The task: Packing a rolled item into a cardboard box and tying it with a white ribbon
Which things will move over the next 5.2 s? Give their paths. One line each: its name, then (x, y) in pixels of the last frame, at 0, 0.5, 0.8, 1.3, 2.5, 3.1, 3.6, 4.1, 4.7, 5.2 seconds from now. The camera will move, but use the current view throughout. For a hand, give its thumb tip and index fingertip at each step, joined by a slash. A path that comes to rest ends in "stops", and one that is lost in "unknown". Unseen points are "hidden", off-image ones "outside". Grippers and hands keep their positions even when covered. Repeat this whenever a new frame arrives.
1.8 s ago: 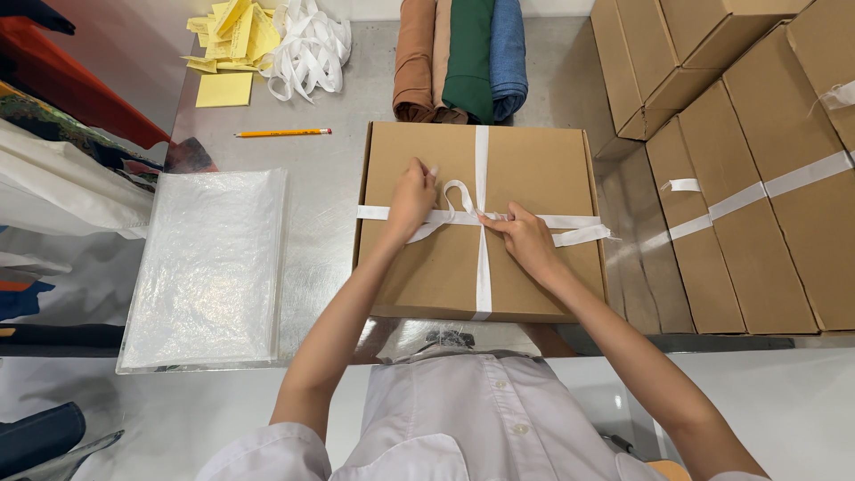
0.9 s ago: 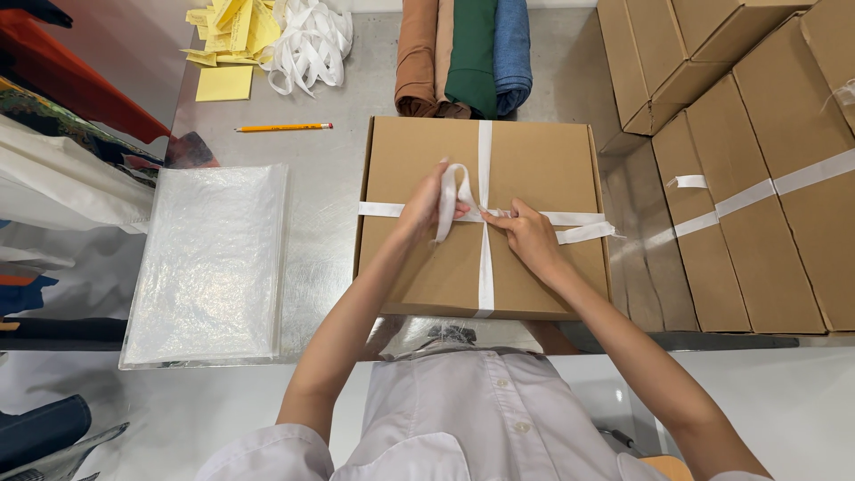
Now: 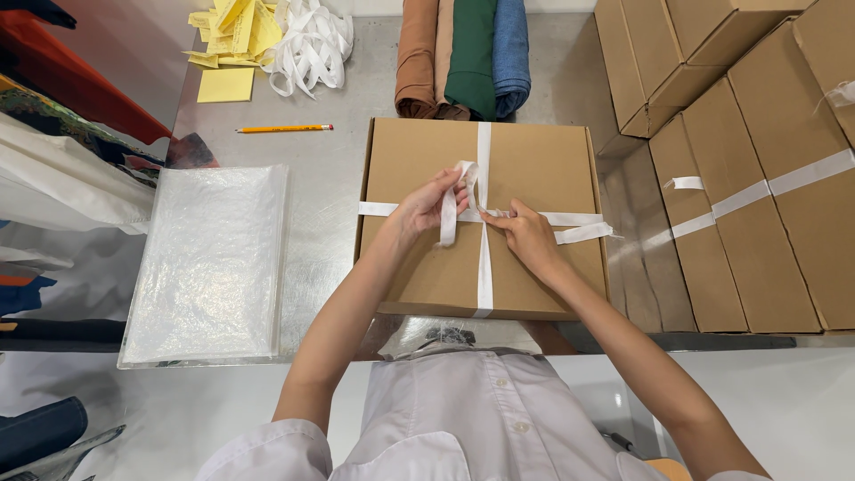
left hand: (462, 169)/(465, 175) (449, 156)/(467, 180) (466, 187)/(470, 186) (482, 193)/(480, 194) (468, 202)/(451, 188) (479, 196)/(458, 188) (483, 188)/(492, 189) (483, 202)/(490, 205) (479, 209)/(482, 205) (476, 213)/(479, 206)
right hand: (503, 220)/(482, 218) (503, 221)/(482, 219) (504, 220)/(483, 219) (502, 221)/(482, 220) (502, 223)/(482, 221) (502, 223)/(483, 223) (503, 227)/(485, 227) (511, 221)/(511, 191) (510, 235)/(512, 244) (511, 185)/(507, 187)

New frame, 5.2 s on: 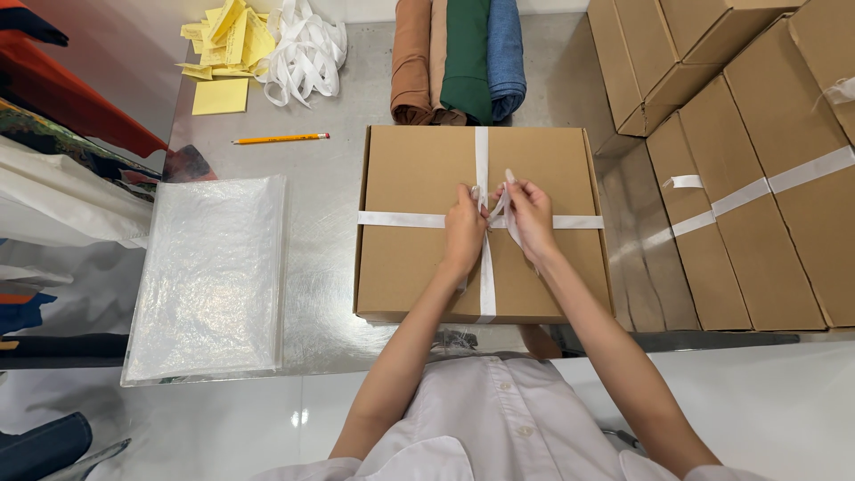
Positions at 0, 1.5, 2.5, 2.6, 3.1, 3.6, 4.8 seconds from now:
left hand: (475, 210)/(477, 203) (482, 197)/(477, 200) (486, 217)/(486, 191) (484, 217)/(486, 194) (478, 214)/(485, 195) (479, 214)/(488, 201) (478, 198)/(492, 188)
right hand: (508, 181)/(504, 183) (491, 213)/(501, 197) (488, 205)/(493, 191) (489, 205)/(491, 192) (502, 209)/(486, 212) (500, 209)/(496, 219) (505, 205)/(494, 206)

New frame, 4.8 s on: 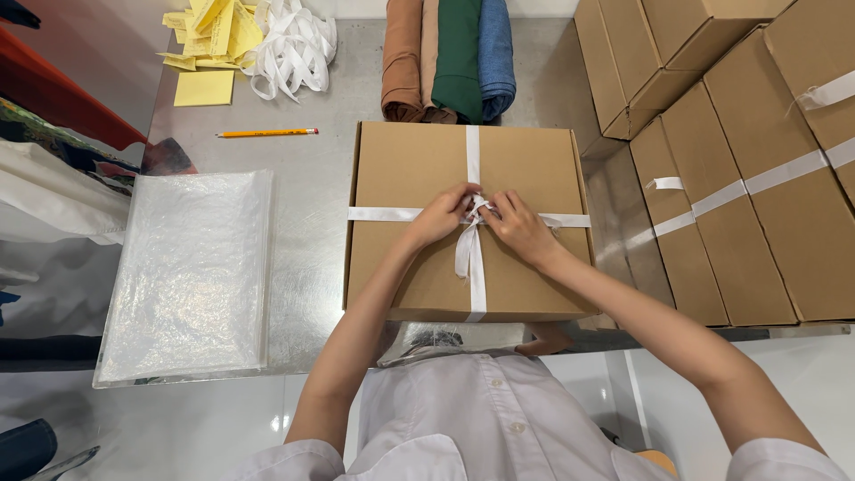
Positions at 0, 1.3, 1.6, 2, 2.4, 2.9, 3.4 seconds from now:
left hand: (468, 200)/(482, 191) (476, 196)/(467, 197) (480, 197)/(472, 198) (477, 203)/(470, 200) (466, 200)/(460, 181) (431, 210)/(433, 200) (456, 199)/(450, 189)
right hand: (495, 208)/(484, 208) (496, 205)/(496, 213) (497, 201)/(496, 202) (491, 204)/(493, 206) (496, 206)/(497, 209) (514, 204)/(518, 210) (519, 218)/(521, 178)

